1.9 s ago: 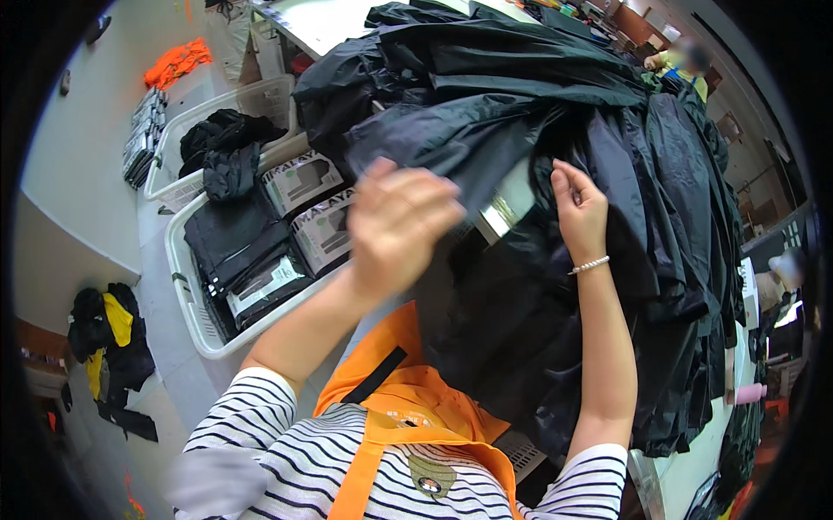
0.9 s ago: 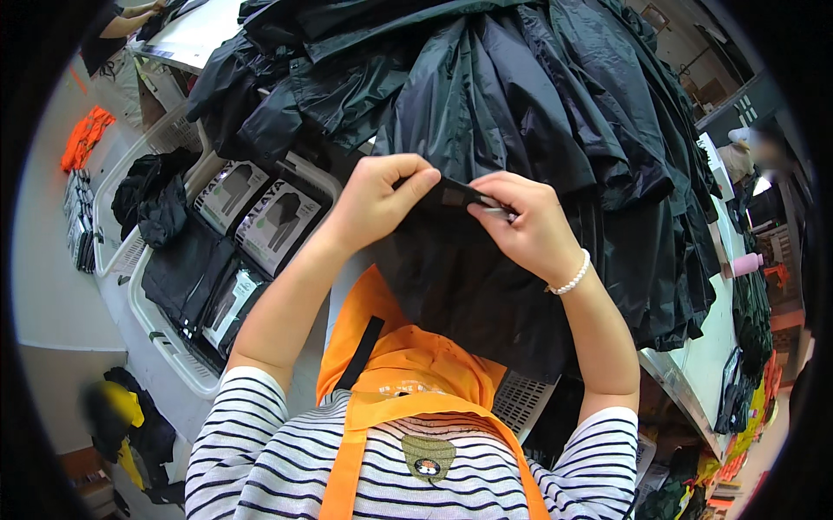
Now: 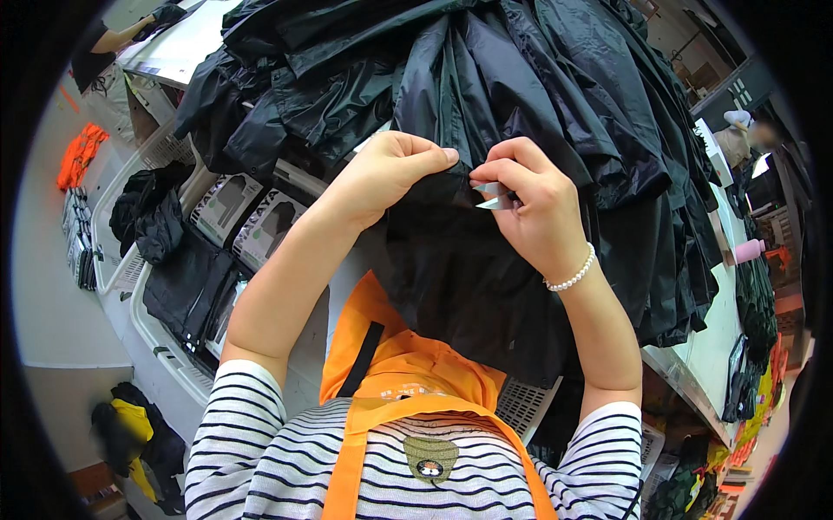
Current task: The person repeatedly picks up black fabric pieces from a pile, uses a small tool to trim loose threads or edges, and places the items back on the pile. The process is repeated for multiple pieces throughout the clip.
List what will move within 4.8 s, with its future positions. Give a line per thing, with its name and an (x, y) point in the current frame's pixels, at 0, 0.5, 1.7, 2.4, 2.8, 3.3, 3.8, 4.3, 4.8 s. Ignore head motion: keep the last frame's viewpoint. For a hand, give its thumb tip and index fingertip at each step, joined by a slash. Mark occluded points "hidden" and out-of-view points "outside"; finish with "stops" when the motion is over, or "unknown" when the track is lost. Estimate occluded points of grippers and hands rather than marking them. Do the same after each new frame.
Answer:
small metal thread snips: (496, 196) (509, 192) (487, 191) (467, 181) (523, 218) (547, 244) (478, 278) (465, 237) (474, 191)
black nylon garment piece: (456, 123) (452, 125) (450, 129) (442, 127) (434, 141) (418, 159) (405, 154) (399, 151) (394, 150)
left hand: (448, 157)/(449, 170) (446, 168)/(450, 168) (457, 196)/(453, 189) (450, 201)/(446, 195) (436, 220)/(425, 197) (397, 224)/(393, 229) (423, 232)/(423, 225) (423, 226)/(413, 232) (439, 246)/(434, 246)
right hand: (492, 185)/(485, 179) (479, 183)/(475, 166) (497, 199)/(508, 192) (475, 192)/(487, 180) (497, 209)/(503, 198) (492, 262)/(514, 219) (466, 254)/(476, 244) (461, 247)/(466, 226) (464, 208)/(483, 184)

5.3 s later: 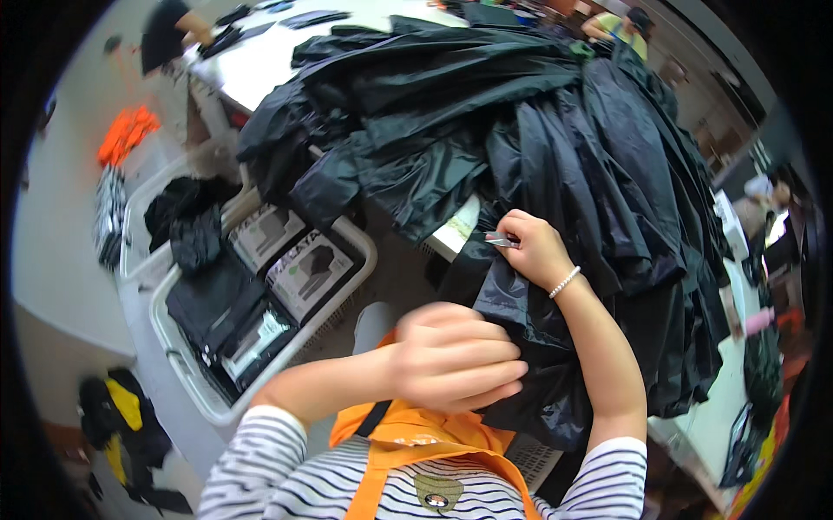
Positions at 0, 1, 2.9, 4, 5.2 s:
small metal thread snips: (502, 240) (475, 234) hidden (587, 206) (523, 235)
black nylon garment piece: (521, 266) (496, 277) (494, 295) stops
black nylon garment piece: (429, 179) (429, 179) (451, 164) (515, 183) (487, 171)
left hand: (499, 376)/(502, 363) outside (457, 218)/(472, 208) (510, 184)/(509, 184) (486, 219)/(482, 214)
right hand: (497, 240)/(502, 238) (484, 238)/(482, 233) (499, 217)/(514, 179) (562, 202)/(558, 206) (521, 237)/(527, 221)

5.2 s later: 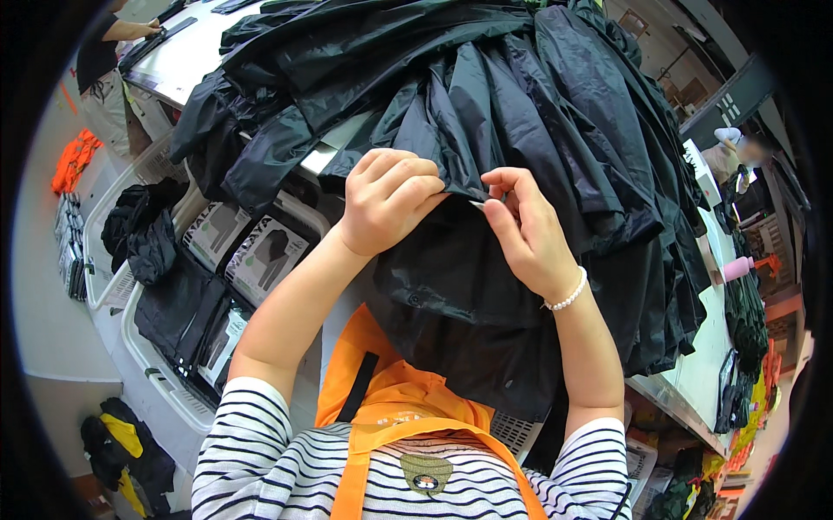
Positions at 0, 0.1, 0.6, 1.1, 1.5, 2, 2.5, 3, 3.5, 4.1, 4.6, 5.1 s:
small metal thread snips: (483, 204) (479, 198) (464, 179) (453, 173) (462, 187) (469, 199) (484, 207) hidden hidden hidden (572, 191) (599, 171)
black nylon garment piece: (436, 136) (437, 136) (434, 128) (425, 121) (403, 137) (489, 240) (503, 235) (462, 287) stops
black nylon garment piece: hidden hidden hidden hidden hidden (314, 74) (340, 66) (492, 121) (493, 132) (491, 116) (515, 117) (526, 127)
left hand: (441, 189)/(434, 184) (443, 187)/(435, 184) (434, 190)/(440, 183) (434, 179)/(433, 176) (465, 213)/(461, 210) (478, 278)/(471, 271) (318, 68)/(279, 57) (508, 202)/(485, 139) (472, 184)/(471, 172) (423, 160)/(386, 147) (474, 143)/(498, 132) (491, 134)/(498, 144)
right hand: (481, 207)/(487, 189) (479, 201)/(487, 193) (474, 181)/(485, 182) (459, 179)/(472, 175) (475, 151)/(484, 151) (474, 203)/(483, 198) (485, 209)/(491, 202) (544, 210)/(558, 187) (547, 182)/(546, 173) (577, 195)/(590, 147) (539, 172)/(542, 167) (565, 159)/(556, 175)

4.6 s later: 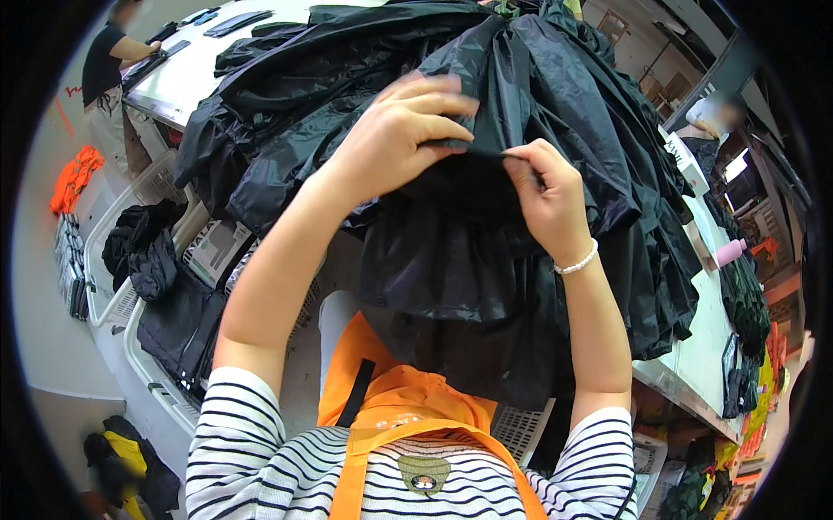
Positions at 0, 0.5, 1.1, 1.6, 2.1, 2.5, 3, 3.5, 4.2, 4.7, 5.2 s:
small metal thread snips: (538, 179) (564, 159) (548, 252) (558, 247) (484, 182) (438, 148) (464, 168) (500, 199) (490, 202) (491, 178) (489, 188)
black nylon garment piece: (475, 117) (489, 126) (465, 139) (458, 154) (473, 120) stops
black nylon garment piece: (363, 176) (363, 176) (363, 176) (343, 154) (508, 262) (479, 231) hidden hidden hidden hidden hidden
black nylon garment piece: (276, 175) (276, 175) (276, 175) (276, 175) (276, 175) (276, 175) (366, 167) (415, 179) (392, 177) (414, 186) (408, 181)
left hand: (444, 145)/(464, 132) (460, 136)/(467, 145) (397, 153)/(375, 119) (340, 143)/(310, 128) (516, 223)/(498, 212) (345, 208)/(335, 183) (432, 236)/(419, 199) (396, 232)/(363, 209) (354, 204)/(268, 142) (420, 185)/(419, 172) (412, 167)/(420, 176)
right hand: (505, 165)/(508, 160) (531, 152)/(524, 168) (538, 231)/(522, 209) (555, 234)/(535, 216) (511, 60)/(497, 52) (430, 149)/(439, 152) (416, 157)/(416, 136) (475, 193)/(473, 196) (462, 194)/(456, 179) (453, 185)/(456, 153) (450, 191)/(449, 183)

